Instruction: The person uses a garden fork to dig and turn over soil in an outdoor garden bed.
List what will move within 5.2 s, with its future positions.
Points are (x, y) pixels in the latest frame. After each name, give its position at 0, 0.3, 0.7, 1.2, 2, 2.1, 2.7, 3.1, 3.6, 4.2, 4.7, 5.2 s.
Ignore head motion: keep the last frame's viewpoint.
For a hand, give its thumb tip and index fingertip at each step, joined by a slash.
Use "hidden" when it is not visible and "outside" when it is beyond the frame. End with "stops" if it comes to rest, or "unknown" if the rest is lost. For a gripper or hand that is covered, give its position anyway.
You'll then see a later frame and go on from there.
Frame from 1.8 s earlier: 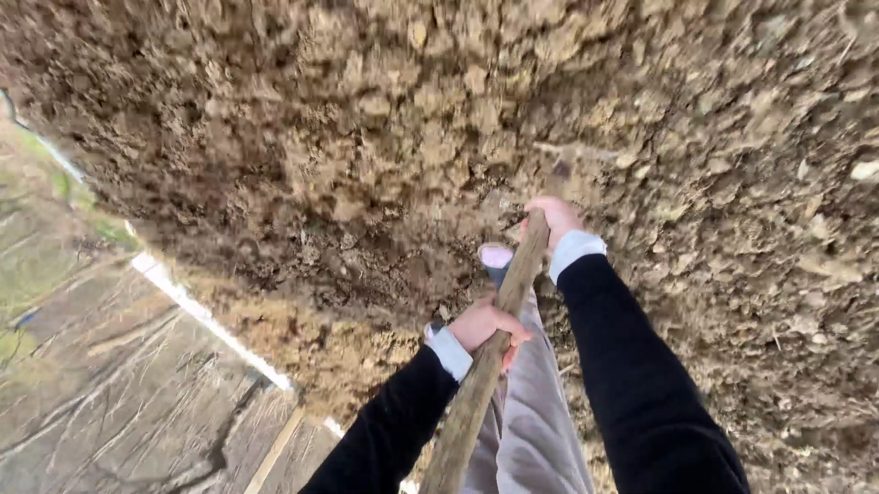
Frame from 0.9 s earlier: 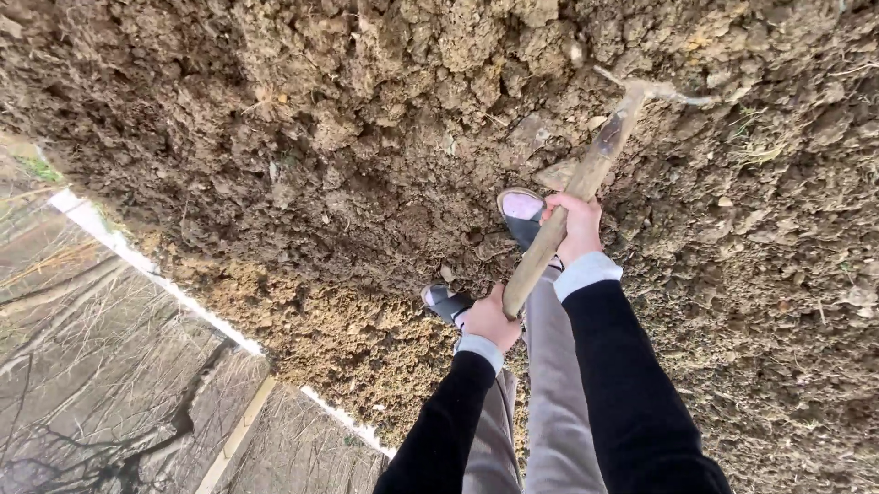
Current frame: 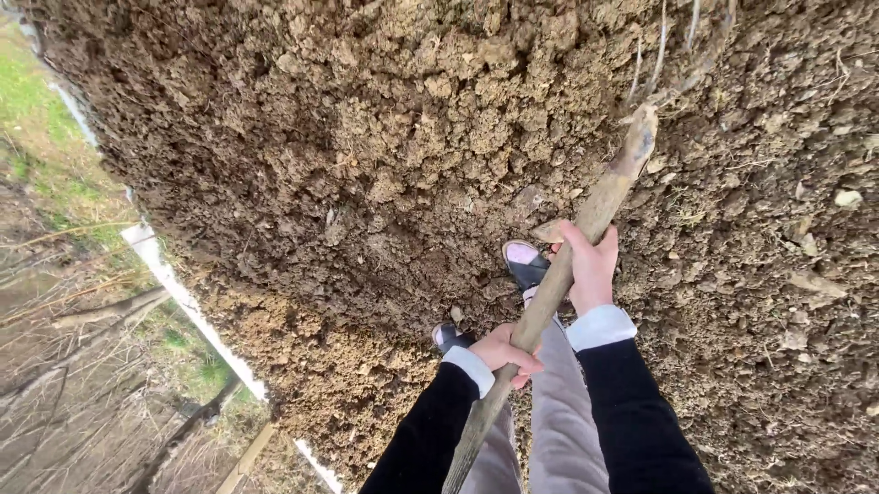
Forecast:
garden fork with wooden handle: (571, 255) (605, 271) (649, 287) (697, 240) (693, 187) (669, 199) (632, 201) (623, 205) (615, 247) (580, 375) (583, 350) (590, 326)
left hand: (539, 376)/(529, 358) (570, 381)/(570, 354) (648, 353)/(639, 344) (714, 287)/(709, 283) (701, 241)/(688, 233) (665, 260)/(654, 245) (587, 268)/(577, 245) (572, 284)/(560, 270) (547, 362)/(550, 343) (561, 482)/(546, 457) (598, 416)/(584, 416) (610, 381)/(598, 373)
right hand: (561, 222)/(584, 225) (603, 230)/(602, 249) (644, 236)/(649, 246) (678, 193)/(686, 204) (683, 155)/(684, 163) (663, 166)/(667, 177) (617, 188)/(633, 188) (602, 210)/(627, 202) (587, 244)/(602, 246) (574, 321)/(583, 327) (583, 289)/(585, 295) (561, 294)/(567, 305)

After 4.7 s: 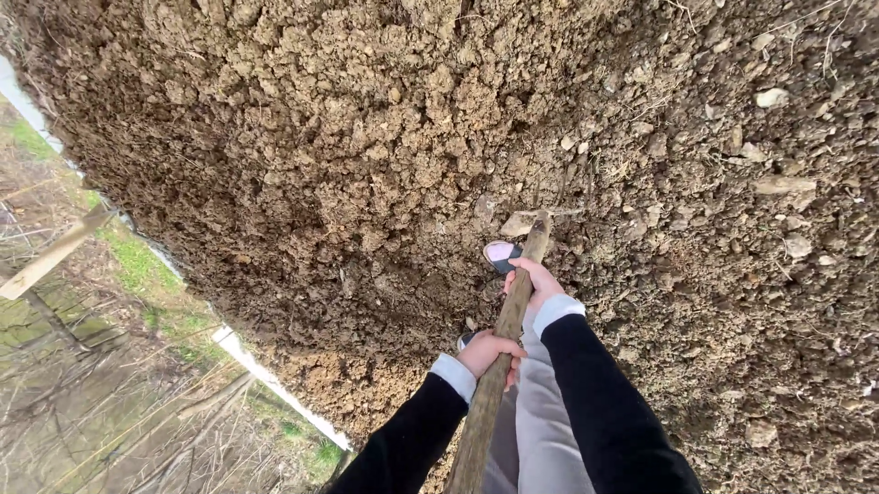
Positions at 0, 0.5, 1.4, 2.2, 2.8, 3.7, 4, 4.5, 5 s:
garden fork with wooden handle: (514, 310) (517, 290) (522, 272) (533, 250) (517, 253) (556, 254) (575, 252) (598, 238) (599, 184)
left hand: (525, 356)/(514, 359) (531, 326)/(523, 323) (535, 330)/(525, 311) (521, 342)/(510, 329) (486, 358)/(477, 336) (531, 350)/(526, 332) (573, 318)/(557, 321) (608, 292)/(597, 293) (614, 211)/(601, 219)
right hand: (508, 263)/(517, 268) (497, 273)/(504, 281) (506, 268)/(512, 275) (519, 241)/(525, 245) (496, 245)/(507, 246) (564, 196)/(573, 204) (577, 208)/(581, 216) (600, 184)/(599, 202) (598, 139)/(608, 149)

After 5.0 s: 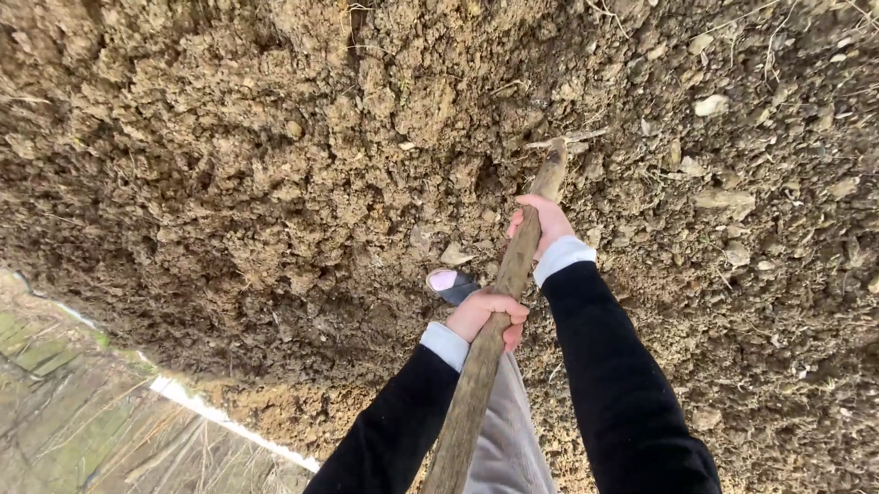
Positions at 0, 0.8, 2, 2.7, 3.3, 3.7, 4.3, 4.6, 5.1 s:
garden fork with wooden handle: (516, 263) (492, 241) (444, 350) (387, 465) (422, 437) (447, 426) (464, 424) (473, 423) (459, 423)
left hand: (528, 313)/(514, 321) (462, 313)/(458, 297) (437, 452)/(426, 435) outside outside (462, 493)/outside (484, 487)/outside outside (485, 485)/outside
right hand: (516, 199)/(529, 208) (482, 223)/(489, 224) (422, 328)/(457, 301) (390, 402)/(398, 408) (424, 377)/(437, 380) (441, 364)/(454, 368) (447, 356)/(464, 366) (454, 355)/(470, 358) (418, 377)/(459, 367)

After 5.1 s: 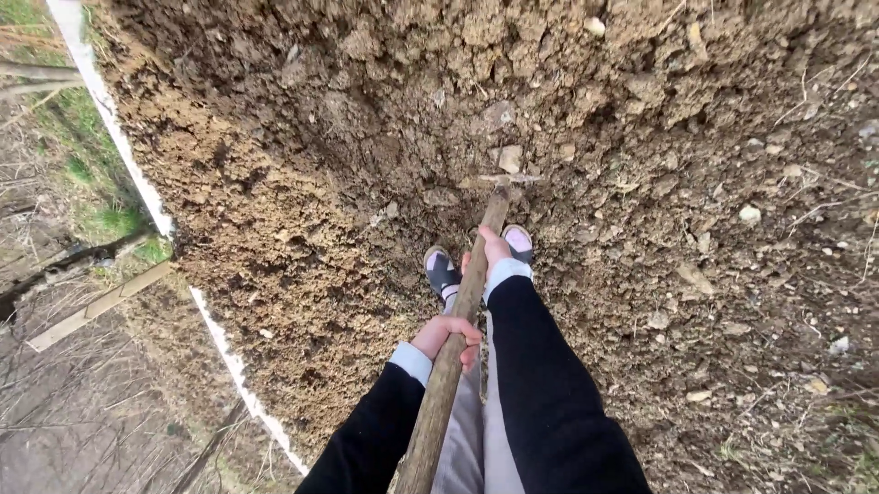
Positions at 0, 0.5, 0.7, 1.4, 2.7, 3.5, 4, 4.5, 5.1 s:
garden fork with wooden handle: (472, 277) (460, 268) (464, 272) (461, 323) (435, 293) (457, 255) (439, 271) (455, 269) (461, 266)
left hand: (481, 331)/(469, 340) (470, 316)/(461, 315) (473, 323)/(464, 322) (459, 400)/(449, 396) (440, 328)/(437, 322) (463, 289)/(458, 281) (438, 315)/(436, 305) (435, 320)/(431, 297) (435, 326)/(430, 309)
right hand: (459, 219)/(476, 241) (466, 213)/(480, 232) (468, 209)/(480, 225) (468, 270)/(470, 285) (429, 267)/(431, 277) (451, 240)/(453, 245) (429, 260)/(436, 263) (457, 234)/(459, 244) (465, 236)/(471, 239)

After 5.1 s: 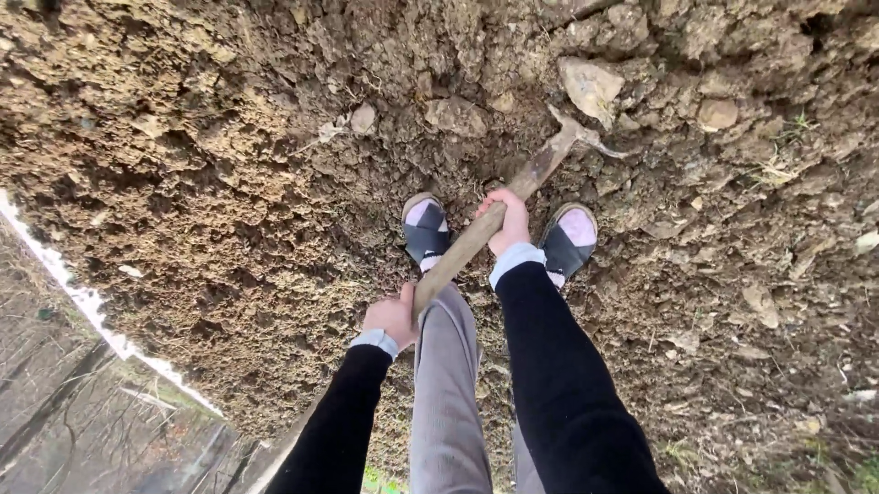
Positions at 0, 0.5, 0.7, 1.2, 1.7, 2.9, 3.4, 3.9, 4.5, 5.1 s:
garden fork with wooden handle: (471, 239) (501, 277) (524, 283) (599, 333) (622, 421) (648, 462) (703, 408) (677, 341) (620, 314) (576, 266)
left hand: (416, 322)/(410, 293) (431, 374)/(425, 335) (454, 381)/(455, 340) (476, 468)/(501, 444) outside outside (707, 458)/(657, 469) (678, 417)/(625, 402) (588, 409)/(566, 360) (477, 339)/(475, 309)
right hand: (487, 194)/(494, 199) (512, 233)/(519, 241) (548, 221)/(559, 229) (646, 254)/(682, 254) (676, 331)/(652, 346) (687, 373)/(655, 387) (755, 345)/(714, 365) (686, 285)/(663, 308) (621, 251)/(607, 258) (624, 220)/(612, 229)

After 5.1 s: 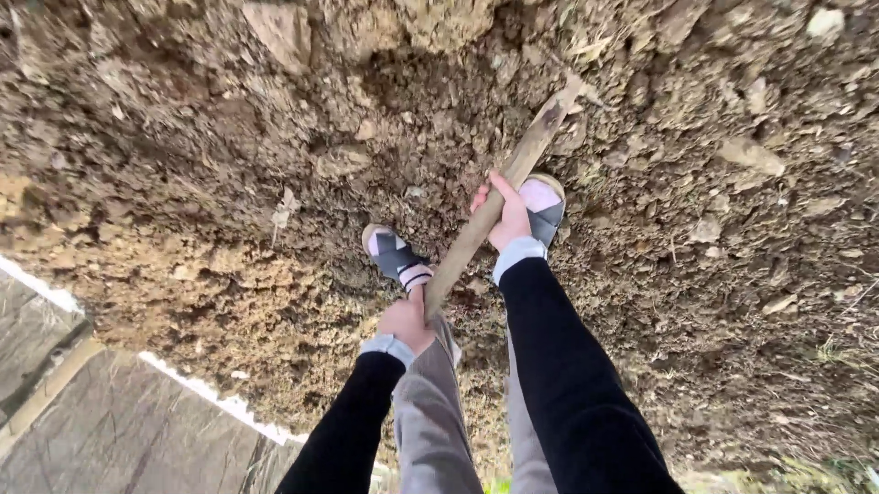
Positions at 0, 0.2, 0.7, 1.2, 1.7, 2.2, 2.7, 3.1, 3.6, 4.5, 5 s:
garden fork with wooden handle: (479, 226) (474, 227) (497, 244) (537, 282) (561, 378) (667, 345) (706, 336) (701, 429) (613, 384) (633, 322) (661, 311)
left hand: (427, 326)/(421, 301) (430, 314)/(420, 297) (442, 335)/(438, 304) (462, 416)/(459, 412) outside outside/(659, 460) outside/(671, 477) outside outside (663, 419)/(611, 386) (689, 407)/(641, 379)
right hand: (489, 168)/(489, 181) (483, 175)/(492, 186) (504, 201)/(526, 204) (538, 241)/(572, 238) (570, 317)/(572, 313) (689, 221)/(658, 241) (709, 229)/(677, 229) (713, 299)/(679, 300) (599, 279)/(586, 284) (638, 245)/(640, 258) (651, 242)/(657, 254)

